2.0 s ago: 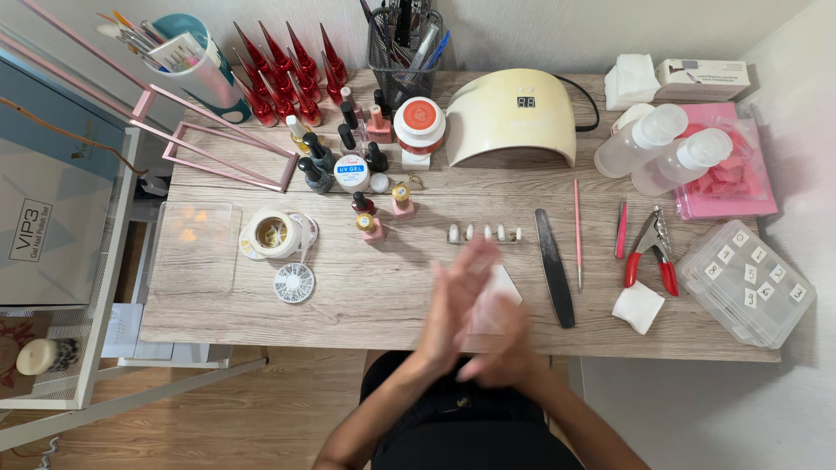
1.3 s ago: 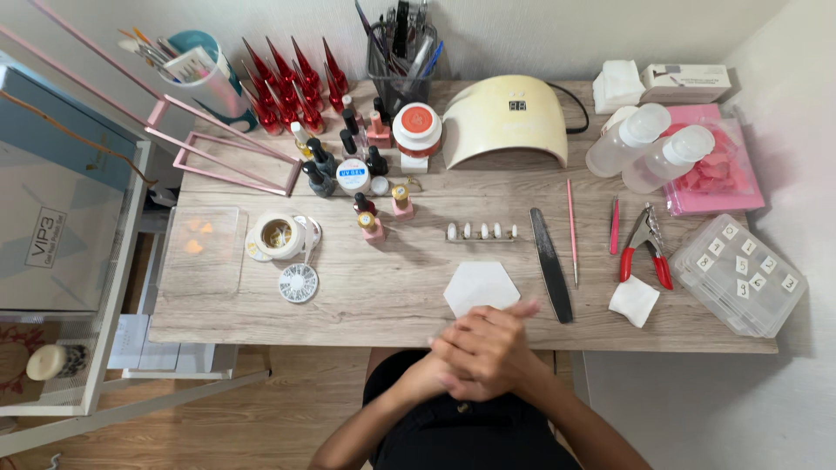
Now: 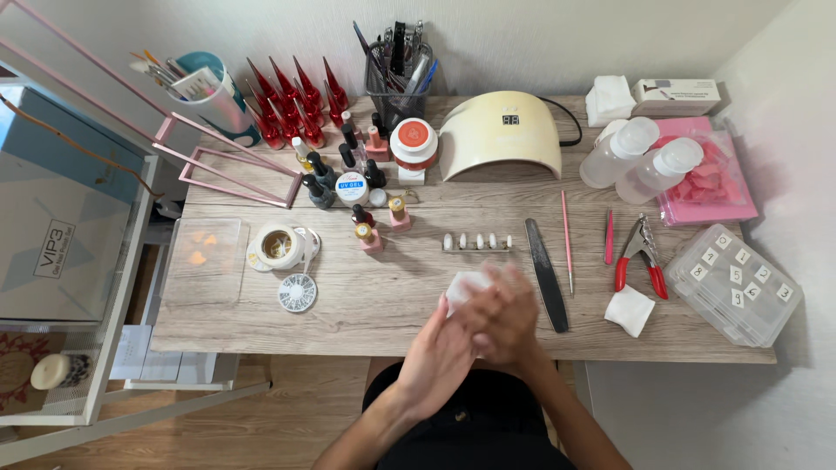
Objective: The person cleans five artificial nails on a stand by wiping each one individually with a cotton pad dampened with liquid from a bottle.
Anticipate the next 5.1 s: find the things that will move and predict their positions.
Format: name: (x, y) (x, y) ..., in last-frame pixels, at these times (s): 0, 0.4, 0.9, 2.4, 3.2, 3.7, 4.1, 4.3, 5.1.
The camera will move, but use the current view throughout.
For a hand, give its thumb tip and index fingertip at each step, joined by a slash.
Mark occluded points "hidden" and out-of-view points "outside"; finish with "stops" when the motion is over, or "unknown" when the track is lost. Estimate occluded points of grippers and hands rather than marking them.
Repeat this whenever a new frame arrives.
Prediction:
white cotton pad: (630, 309) (630, 309) (630, 309) hidden (488, 299) (483, 313) (511, 277) (527, 271) (517, 283)
translucent pump bottle with pinkish liquid: (657, 171) (657, 171) (657, 171) (657, 171) (657, 171) (651, 169) (621, 234) (557, 300) (561, 310)
left hand: (446, 302)/(496, 291) (497, 342)/(518, 294) (437, 287)/(496, 286) (415, 298)/(468, 303) (483, 285)/(504, 281) (478, 301)/(501, 303) (546, 323)/(532, 266) (576, 332)/(549, 263) (561, 348)/(539, 270)
right hand: (478, 344)/(462, 305) (475, 305)/(437, 294) (481, 327)/(468, 287) (598, 281)/(620, 268) (545, 282)/(540, 254) (654, 148)/(674, 131) (631, 229)/(631, 197) (569, 298)/(564, 260) (621, 266)/(588, 259)

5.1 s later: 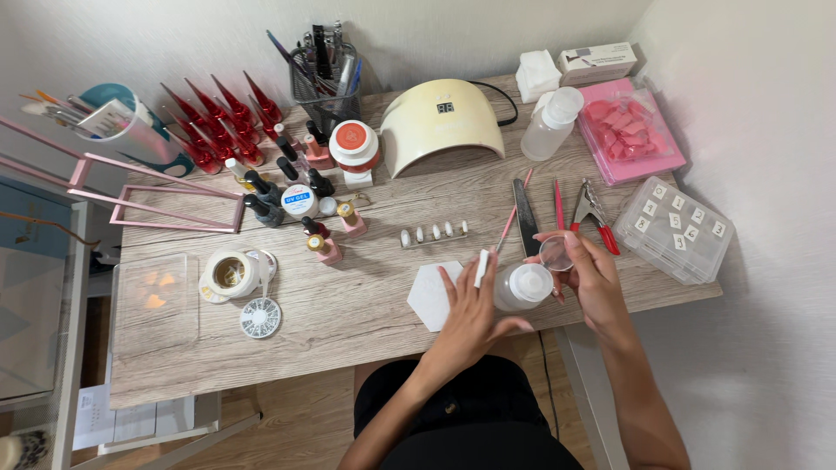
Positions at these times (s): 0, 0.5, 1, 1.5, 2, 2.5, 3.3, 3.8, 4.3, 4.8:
white cotton pad: (481, 269) (512, 307) (535, 275) (537, 277) (546, 276) (560, 304) (626, 215) (616, 123) (579, 113) (555, 265)
translucent pump bottle with pinkish liquid: (522, 287) (525, 281) (530, 284) (531, 281) (537, 277) (535, 279) (595, 205) (603, 121) (610, 123) (610, 123)
translucent pump bottle with clear liquid: (550, 125) (550, 125) (550, 125) (550, 125) (550, 125) (550, 125) (550, 125) (550, 125) (550, 116) (520, 269)
left hand: (529, 324)/(496, 252) (503, 315)/(510, 296) (535, 304)/(525, 256) (535, 305)/(530, 259) (535, 297)/(535, 260) (540, 305)/(502, 248) (531, 309)/(471, 253) (519, 309)/(461, 256) (517, 308)/(468, 256) (537, 295)/(500, 244)
right hand: (570, 235)/(540, 233) (522, 331)/(526, 300) (535, 291)/(535, 272) (544, 289)/(534, 275) (552, 288)/(539, 278) (561, 276)/(555, 292) (584, 209)/(610, 187) (584, 121)/(613, 90) (545, 120)/(573, 95) (515, 275)/(543, 241)

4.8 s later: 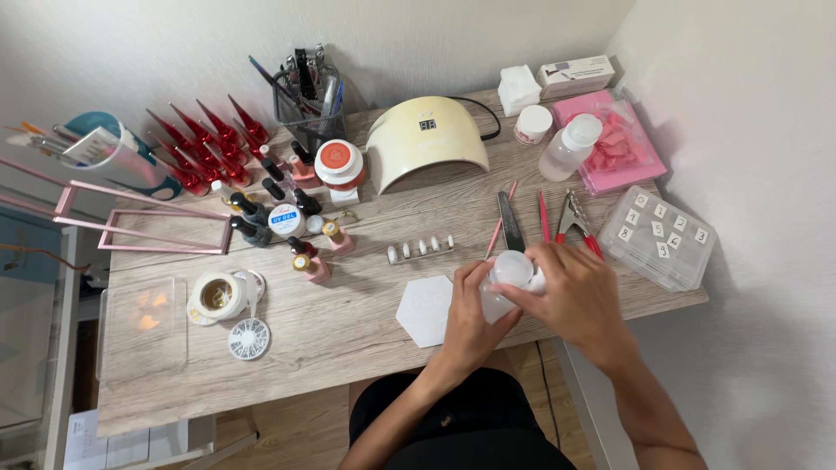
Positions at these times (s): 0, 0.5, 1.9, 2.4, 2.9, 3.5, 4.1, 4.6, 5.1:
white cotton pad: (537, 279) (542, 286) (522, 287) (515, 285) (518, 292) (530, 293) (515, 259) (507, 263) (508, 280)
left hand: (522, 308)/(483, 259) (527, 323)/(508, 263) (518, 297)/(500, 258) (507, 290)/(497, 257) (509, 292)/(515, 273) (508, 287)/(511, 284) (523, 332)/(522, 281) (523, 329)/(529, 281) (490, 325)/(479, 281)
right hand: (498, 290)/(525, 255) (506, 297)/(512, 255) (528, 295)/(533, 278) (526, 290)/(526, 278) (526, 295)/(529, 296) (539, 297)/(543, 283) (511, 296)/(512, 281) (513, 310)/(509, 293) (508, 295)/(501, 281)

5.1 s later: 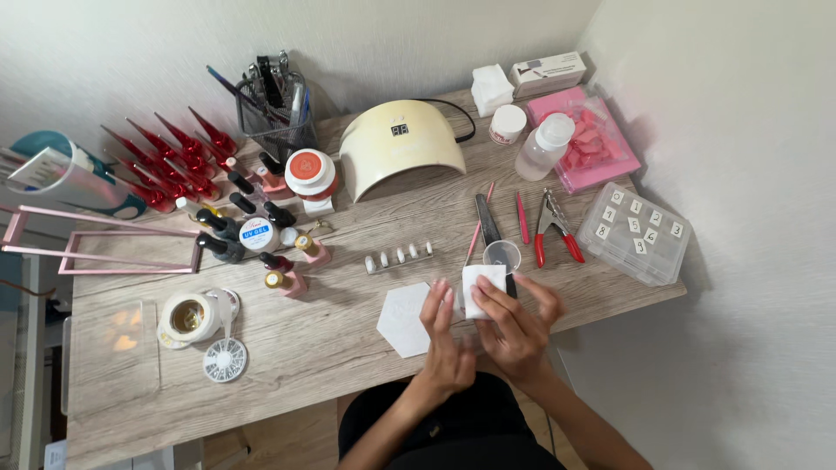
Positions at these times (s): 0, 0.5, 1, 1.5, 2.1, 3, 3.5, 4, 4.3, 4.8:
white cotton pad: (482, 290) (486, 286) (495, 277) (483, 300) (519, 271) (525, 129) (532, 148) (432, 243) (412, 293) (398, 305)
translucent pump bottle with clear liquid: (475, 300) (467, 300) (472, 295) (466, 308) (483, 293) (485, 148) (484, 156) stops
artificial nail tip: (370, 264) (370, 264) (370, 264) (370, 264) (370, 264) (370, 264) (367, 266) (376, 279) (409, 302) hidden
left hand: (467, 336)/(453, 292) (481, 324)/(464, 275) (473, 323)/(478, 273) (471, 333)/(476, 282) (494, 321)/(469, 265) (382, 287)/(355, 258) (371, 276)/(360, 258) (387, 295)/(374, 269) (418, 310)/(414, 294) (408, 312)/(418, 299)
right hand: (482, 306)/(475, 292) (482, 306)/(482, 296) (483, 310)/(485, 283) (485, 319)/(479, 304) (537, 282)/(514, 257) (479, 137)/(511, 128) (537, 165)/(527, 130) (452, 248)/(455, 237) (423, 302)/(418, 303) (414, 329)/(392, 322)

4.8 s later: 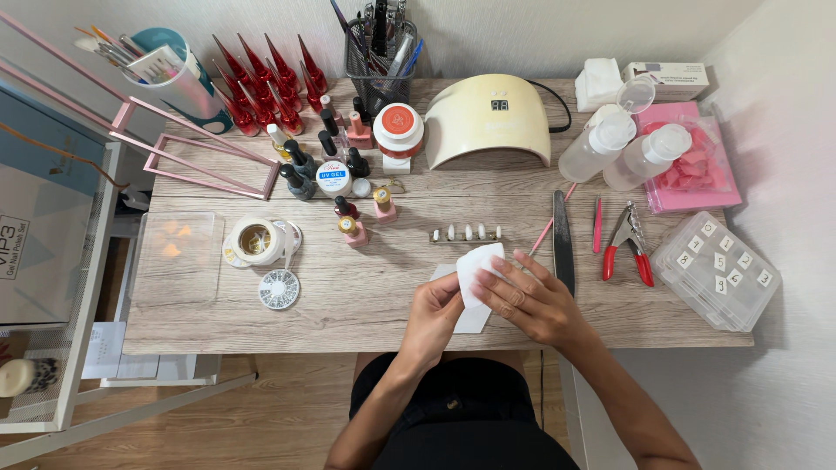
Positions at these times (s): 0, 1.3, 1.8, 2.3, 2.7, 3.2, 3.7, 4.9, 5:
white cotton pad: (479, 274) (526, 247) (520, 260) (466, 264) (468, 261) (485, 271) (479, 280) (483, 275) (484, 265)
artificial nail tip: hidden hidden (450, 251) (443, 263) (453, 261) (464, 265) hidden hidden hidden
left hand: (479, 284)/(490, 274) (463, 268)/(461, 256) (456, 273)/(451, 261) (440, 267)/(434, 263) (450, 267)/(444, 265) (462, 268)/(463, 267) (476, 280)/(480, 279) (478, 286)/(477, 287) (478, 285)/(477, 288)
right hand: (490, 300)/(470, 288) (546, 249)/(545, 244) (514, 259)/(517, 253) (471, 262)/(456, 251) (473, 267)/(461, 252) (467, 268)/(465, 261) (487, 287)/(486, 280) (506, 290)/(495, 265) (502, 286)/(489, 265)

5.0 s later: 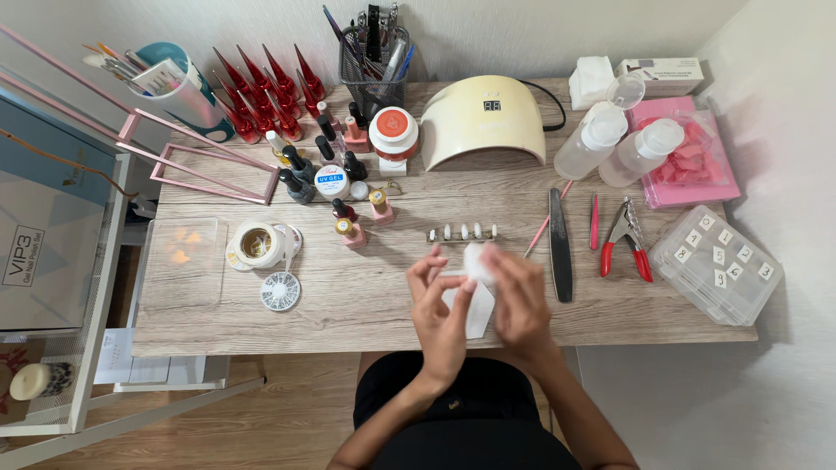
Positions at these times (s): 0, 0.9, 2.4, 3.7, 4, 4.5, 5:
white cotton pad: (478, 262) (493, 275) (460, 282) (490, 265) (505, 269) (483, 274) (472, 277)
artificial nail tip: hidden (473, 281) hidden (488, 295) (487, 290) (468, 282) (456, 278)
left hand: (474, 283)/(472, 286) (475, 288)/(479, 286) (454, 273)/(460, 258) (484, 302)/(484, 301) (477, 296)/(478, 303) (465, 286)/(470, 285) (451, 284)/(454, 291)
right hand: (496, 282)/(484, 263) (484, 276)/(475, 272) (469, 293)/(463, 279) (503, 268)/(511, 243) (505, 272)/(498, 267) (483, 278)/(491, 277) (472, 283)/(483, 295)

